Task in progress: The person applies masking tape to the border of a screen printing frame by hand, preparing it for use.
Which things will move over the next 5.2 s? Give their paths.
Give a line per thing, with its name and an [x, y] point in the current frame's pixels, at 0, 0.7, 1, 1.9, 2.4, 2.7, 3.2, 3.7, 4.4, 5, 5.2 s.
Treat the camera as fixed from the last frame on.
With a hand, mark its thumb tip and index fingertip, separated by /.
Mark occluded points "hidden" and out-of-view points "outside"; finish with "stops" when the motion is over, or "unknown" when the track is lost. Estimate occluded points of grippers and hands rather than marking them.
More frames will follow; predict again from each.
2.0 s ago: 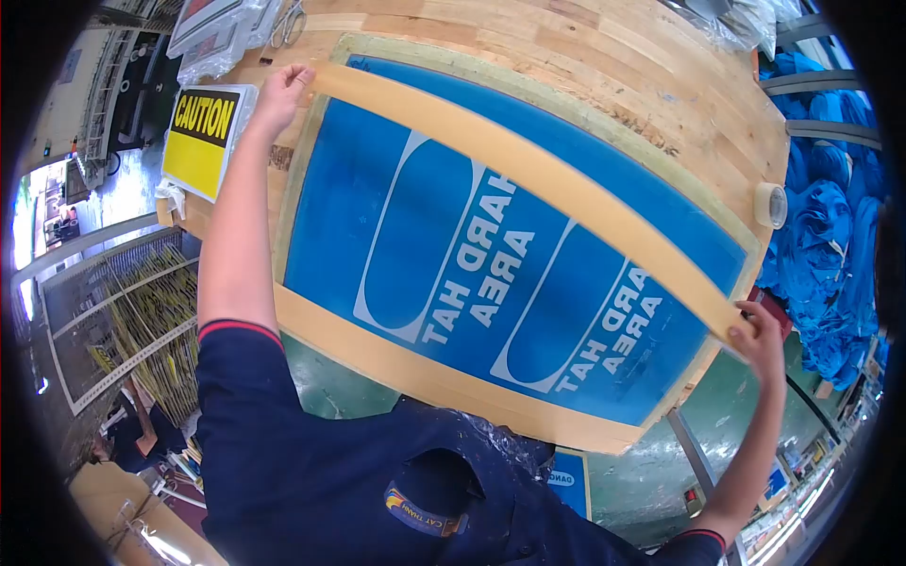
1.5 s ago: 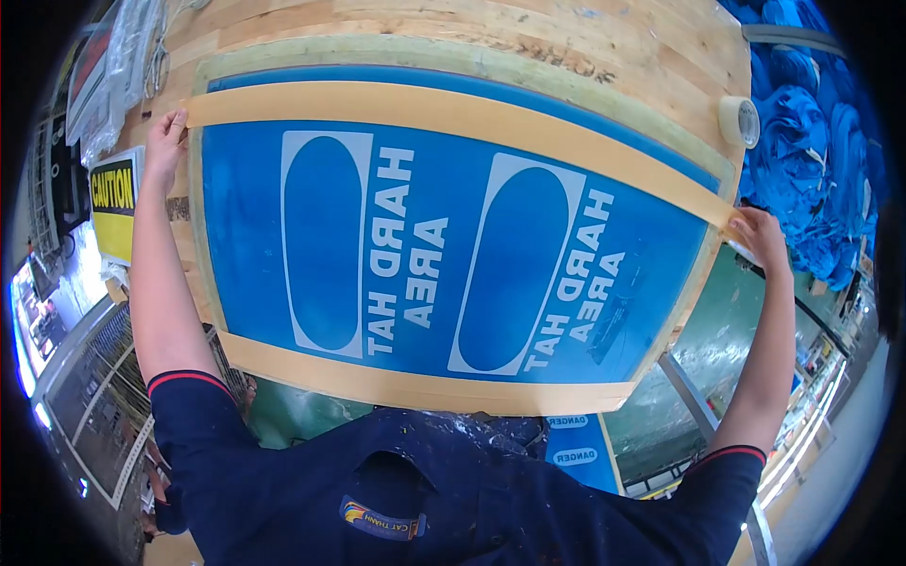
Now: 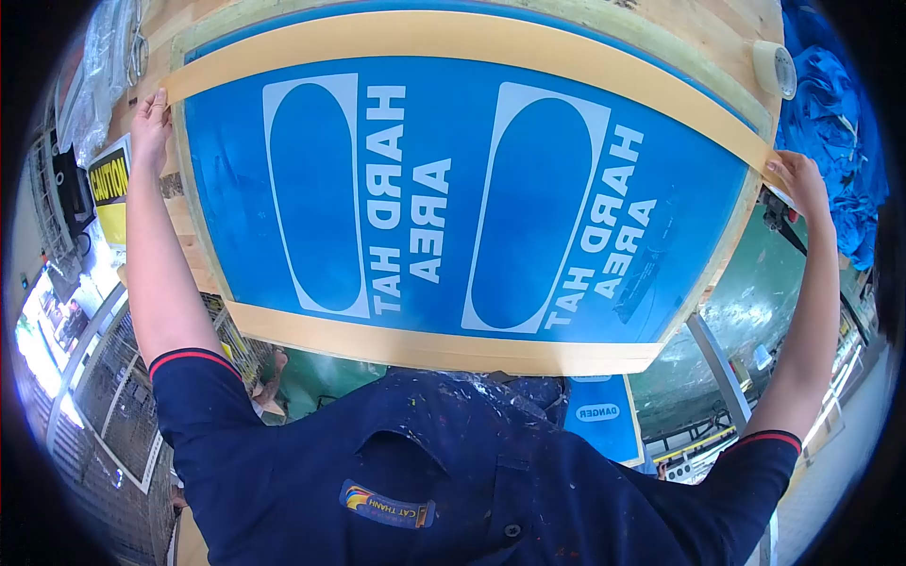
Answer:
tan masking tape roll: [781, 184] [779, 184] [779, 183] [783, 179] [776, 179] [783, 200] [799, 239] [697, 153] [788, 160] stops
left hand: [162, 91]/[167, 92] [164, 87]/[168, 91] [165, 86]/[170, 88] [172, 83]/[166, 77] [760, 182]/[770, 128] [758, 193]/[782, 150] [763, 234]/[775, 197] [641, 16]/[615, 14] [162, 58]/[168, 59] stops
right hand: [771, 162]/[775, 157] [769, 164]/[775, 158] [768, 164]/[775, 158] [764, 164]/[782, 171] [763, 167]/[777, 163] [778, 166]/[772, 156] [819, 237]/[815, 229] [716, 148]/[709, 64] [781, 142]/[787, 139] [774, 140]/[783, 140] [774, 140]/[783, 140]

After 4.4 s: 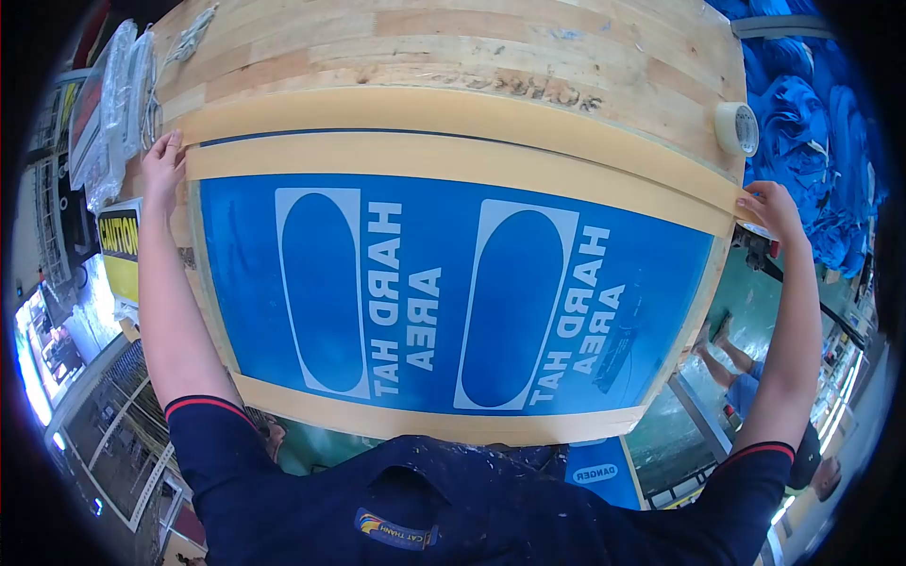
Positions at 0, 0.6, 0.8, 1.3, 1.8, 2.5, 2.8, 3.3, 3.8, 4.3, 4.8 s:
tan masking tape roll: [753, 215] [750, 216] [750, 217] [751, 219] [751, 216] [775, 232] [793, 257] [786, 302] [746, 391] [744, 414] [746, 415]
left hand: [177, 131]/[182, 132] [176, 136]/[180, 134] [174, 136]/[180, 134] [184, 136]/[185, 138] [197, 138]/[187, 131] [686, 194]/[687, 139] [732, 229]/[748, 184] [733, 243]/[749, 195] [592, 333]/[604, 294] [699, 270]/[718, 234] [734, 237]/[738, 195]
right hand: [745, 200]/[751, 195] [738, 200]/[748, 196] [738, 200]/[748, 196] [741, 198]/[749, 192] [742, 201]/[752, 200] [737, 200]/[749, 195] [744, 201]/[747, 194] [780, 257]/[776, 251] [707, 354]/[729, 341] [692, 369]/[716, 356] [691, 369]/[716, 357]

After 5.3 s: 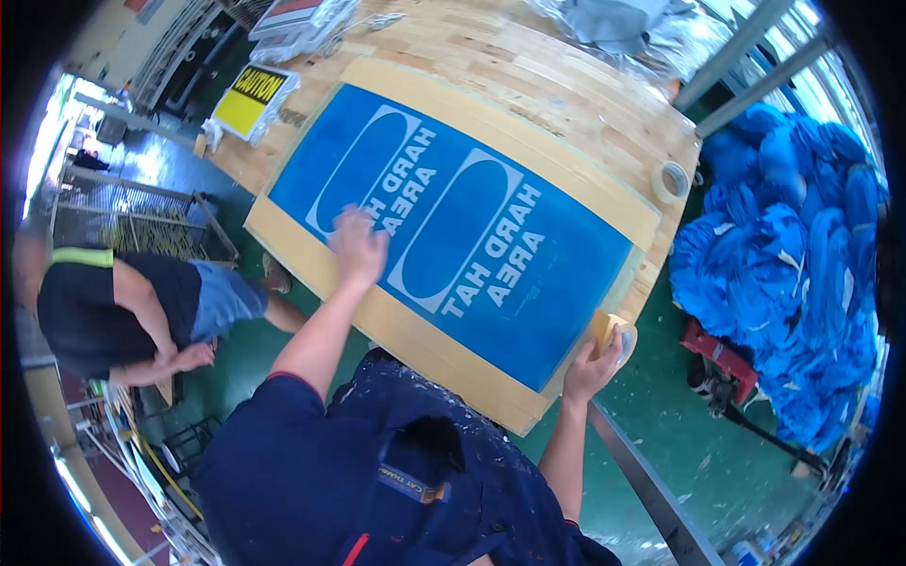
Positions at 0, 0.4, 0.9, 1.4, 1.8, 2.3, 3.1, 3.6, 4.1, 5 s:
tan masking tape roll: [614, 338] [586, 176] [508, 139] [508, 139] [508, 139] [508, 139] [340, 265] [274, 360] [430, 403] [436, 396]
blue screen printing frame: [442, 222] [442, 222] [441, 217] [454, 191] [450, 173] [440, 196] [424, 197] stops
left hand: [382, 238]/[367, 215] [333, 320]/[360, 326] [362, 315]/[382, 319] [335, 230]/[349, 240] [324, 153]/[332, 160] [314, 178]/[315, 166] [289, 257]/[297, 233] [288, 278]/[293, 283] [264, 252]/[269, 255] [263, 253]/[267, 253]
right hand: [596, 338]/[619, 324] [578, 199]/[590, 172] [608, 179]/[626, 169] [629, 225]/[651, 238] [548, 329]/[564, 340] [472, 369]/[481, 382] [363, 295]/[378, 279] [322, 379]/[344, 367] [446, 398]/[471, 390] [452, 388]/[478, 385]

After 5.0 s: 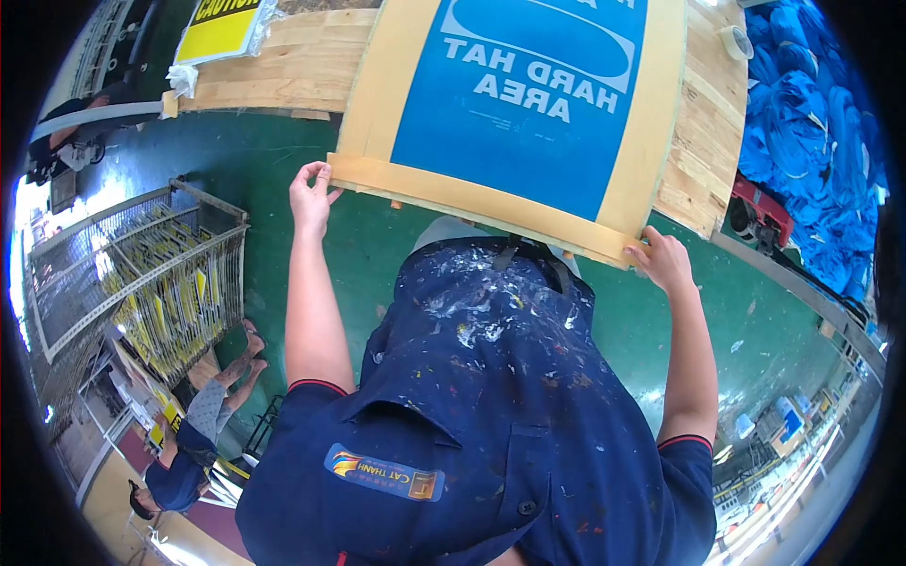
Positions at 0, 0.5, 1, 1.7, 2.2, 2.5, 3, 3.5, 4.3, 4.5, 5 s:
tan masking tape roll: [644, 256] [640, 257] [639, 257] [638, 257] [639, 256] [627, 254] [634, 256] [632, 257] [646, 273] [642, 274] [622, 276]
left hand: [326, 165]/[328, 164] [323, 162]/[327, 164] [324, 163]/[328, 163] [344, 169]/[331, 151] [462, 176]/[408, 144] [627, 284]/[628, 227] [627, 253]/[649, 227] [626, 252]/[652, 225] [614, 264]/[632, 252] [622, 272]/[630, 265] [641, 239]/[631, 240]
right hand: [626, 249]/[645, 239] [625, 248]/[646, 241] [624, 249]/[646, 241] [622, 247]/[646, 240] [623, 246]/[646, 240] [632, 246]/[646, 240] [650, 247]/[641, 240] [648, 249]/[643, 253] [693, 268]/[679, 270] [688, 267]/[674, 271] [650, 280]/[655, 230]

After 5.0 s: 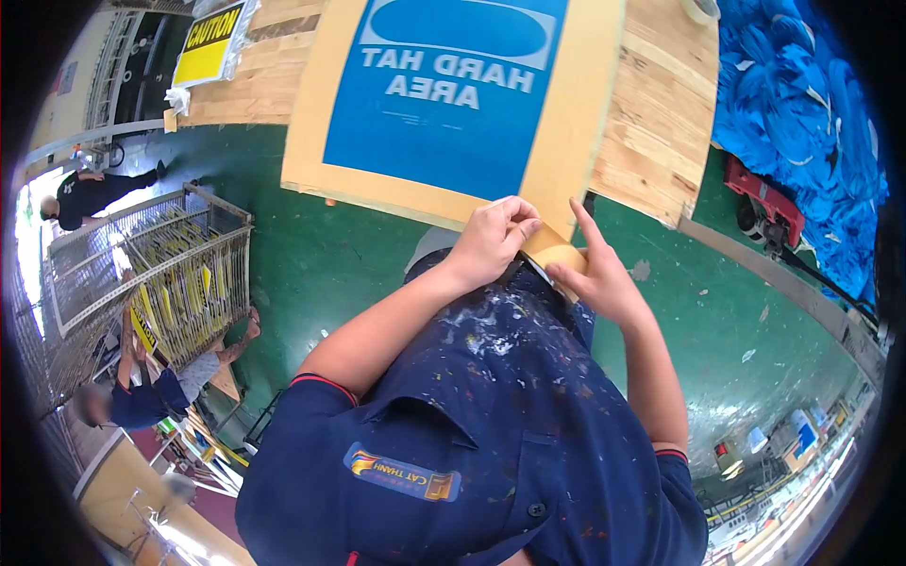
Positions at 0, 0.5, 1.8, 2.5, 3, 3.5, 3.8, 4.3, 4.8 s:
tan masking tape roll: [558, 269] [616, 243] [605, 227] [601, 229] [604, 230] [605, 228] [619, 234] [594, 244] [636, 282]
left hand: [535, 219]/[529, 222] [273, 131]/[279, 134] [272, 137]/[278, 138] [298, 140]/[307, 140] [288, 127]/[305, 136] [532, 204]/[520, 152] [585, 252]/[598, 197] [576, 246]/[597, 193] [573, 239]/[579, 218]
right hand: [549, 266]/[562, 210] [597, 235]/[613, 223] [583, 219]/[600, 211] [580, 219]/[595, 212] [583, 218]/[598, 218] [582, 217]/[596, 212] [610, 218]/[606, 216] [614, 231]/[606, 230] [649, 268]/[643, 265]

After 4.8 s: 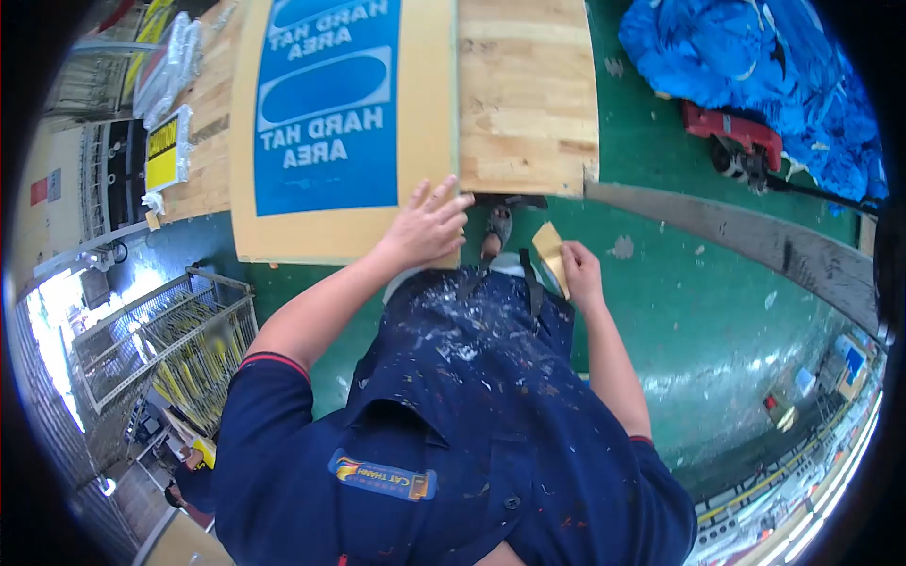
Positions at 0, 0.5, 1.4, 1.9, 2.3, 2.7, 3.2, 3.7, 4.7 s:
tan masking tape roll: [555, 266] [530, 237] [382, 241] [336, 236] [470, 195] [468, 193] [460, 194] [459, 192] [481, 215]
left hand: [458, 244]/[460, 222] [456, 246]/[456, 226] [353, 201]/[354, 195] [288, 199]/[292, 200] [226, 199]/[231, 200] [228, 203]/[233, 204] [228, 205]/[232, 205] [231, 208]/[232, 208] [386, 215]/[362, 175]
right hand: [564, 248]/[561, 246] [534, 222]/[531, 224] [377, 242]/[391, 184] [333, 254]/[332, 199] [446, 195]/[468, 178] [444, 192]/[472, 173] [438, 194]/[466, 178] [436, 193]/[465, 176] [458, 199]/[473, 184]

